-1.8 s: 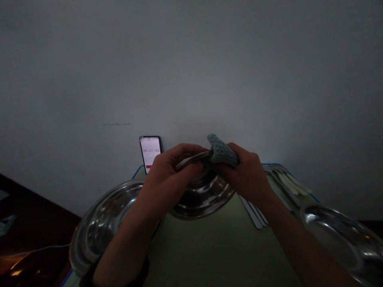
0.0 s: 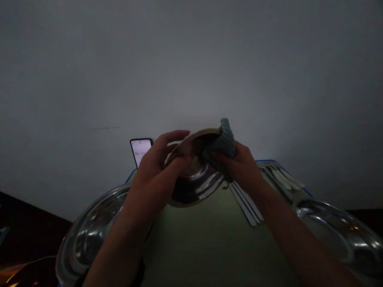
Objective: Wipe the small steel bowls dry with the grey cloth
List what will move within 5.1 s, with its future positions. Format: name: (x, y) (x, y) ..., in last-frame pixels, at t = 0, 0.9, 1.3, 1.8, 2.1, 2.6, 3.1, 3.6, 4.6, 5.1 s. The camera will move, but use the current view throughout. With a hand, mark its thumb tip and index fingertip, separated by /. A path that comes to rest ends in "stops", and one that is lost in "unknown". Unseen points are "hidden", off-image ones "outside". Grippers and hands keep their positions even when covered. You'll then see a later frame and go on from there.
small steel bowl: (197, 168) (205, 145) (210, 186) (201, 141) (204, 156) (201, 187) (201, 196) (195, 154) (197, 169) (197, 169)
grey cloth: (222, 145) (223, 149) (219, 154) (226, 147) (231, 138) (214, 150) (210, 154) (225, 136) (221, 143) (220, 143)
left hand: (191, 154)/(189, 135) (204, 158)/(185, 129) (207, 180)/(209, 163) (186, 144)/(180, 125) (196, 160)/(192, 145) (197, 183)/(202, 163) (189, 182)/(201, 172) (186, 162)/(191, 148) (185, 164)/(193, 155) (188, 163)/(195, 154)
right hand: (211, 153)/(212, 146) (215, 147)/(215, 144) (223, 161)/(213, 155) (221, 143)/(216, 140) (222, 143)/(222, 135) (214, 159)/(210, 152) (205, 163)/(209, 159) (219, 143)/(220, 140) (216, 150)/(217, 147) (216, 151)/(216, 147)

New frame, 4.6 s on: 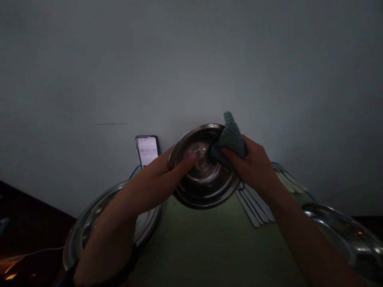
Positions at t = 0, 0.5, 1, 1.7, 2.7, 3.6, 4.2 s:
left hand: (195, 161)/(200, 153) (198, 160)/(203, 152) (197, 161)/(205, 153) (197, 161)/(203, 152) (197, 164)/(204, 154) stops

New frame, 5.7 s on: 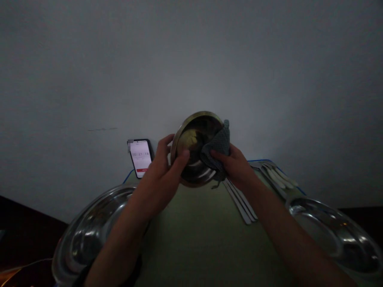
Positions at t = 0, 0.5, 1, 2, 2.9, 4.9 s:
small steel bowl: (198, 149) (203, 201) (193, 139) (193, 160) (197, 163) (184, 154)
grey cloth: (217, 149) (199, 165) (212, 153) (211, 154) (198, 149) (168, 179)
left hand: (187, 151)/(180, 137) (196, 177)/(195, 184) (178, 148)/(171, 129) (178, 142)/(178, 137) (186, 145)/(186, 135) (157, 135)/(166, 135)
right hand: (210, 151)/(211, 143) (206, 172)/(204, 167) (208, 148)/(200, 145) (216, 149)/(211, 141) (200, 151)/(191, 142) (162, 199)/(165, 168)

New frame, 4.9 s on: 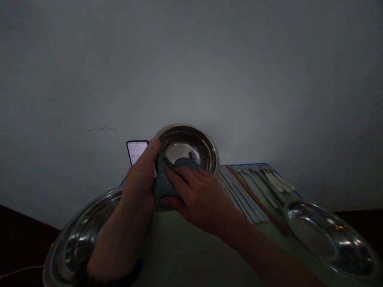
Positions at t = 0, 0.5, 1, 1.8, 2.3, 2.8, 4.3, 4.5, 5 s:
small steel bowl: (186, 156) (190, 154) (195, 152) (203, 141) (199, 196) (193, 157) (193, 173) (196, 198) (188, 189)
grey cloth: (169, 181) (194, 154) (212, 149) (221, 150) (211, 162) (213, 156) (215, 151) (201, 164) (212, 162)
right hand: (163, 201)/(167, 170) (202, 167)/(192, 158) (208, 156)/(203, 152) (215, 147)/(209, 151) (210, 167)/(208, 168) (209, 156)/(207, 160) (209, 156)/(210, 159) (207, 167)/(206, 167) (208, 166)/(208, 171)

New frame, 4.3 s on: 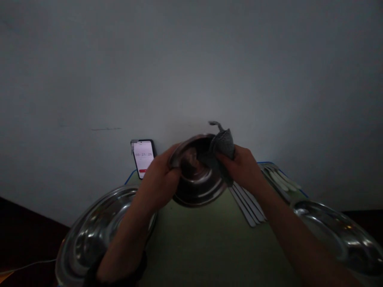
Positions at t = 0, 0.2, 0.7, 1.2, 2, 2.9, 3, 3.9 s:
small steel bowl: (198, 171) (201, 196) (194, 187) (198, 153) (193, 154) (176, 159) (176, 159) (193, 198)
grey cloth: (220, 149) (206, 162) (217, 161) (227, 152) (207, 153) (221, 155) (223, 155) (209, 178)
left hand: (184, 166)/(197, 149) (189, 172)/(199, 157) (183, 168)/(198, 155) (180, 148)/(178, 134) (173, 144)/(187, 146) (171, 146)/(172, 157) (171, 146)/(172, 157) (199, 162)/(194, 187)
right hand: (214, 154)/(214, 158) (212, 165)/(211, 166) (213, 165)/(213, 169) (225, 150)/(217, 148) (221, 159)/(208, 136) (222, 147)/(217, 149) (225, 145)/(218, 144) (204, 163)/(205, 169)

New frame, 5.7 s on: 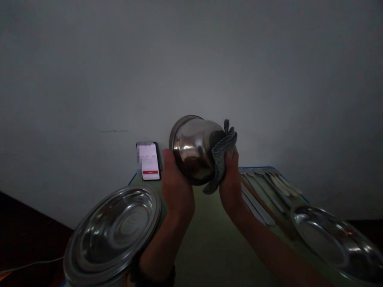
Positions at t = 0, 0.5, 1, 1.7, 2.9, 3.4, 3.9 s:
small steel bowl: (196, 149) (201, 146) (208, 190) (200, 196) (204, 207) (197, 161) (212, 183)
grey cloth: (221, 155) (210, 157) (214, 151) (214, 160) (215, 163) (229, 167) (227, 146)
right hand: (230, 152)/(226, 139) (202, 177)/(222, 142) (219, 155)/(207, 141) (216, 157)/(215, 171) (214, 158)/(204, 164) (224, 148)/(211, 150) (227, 148)/(218, 154)

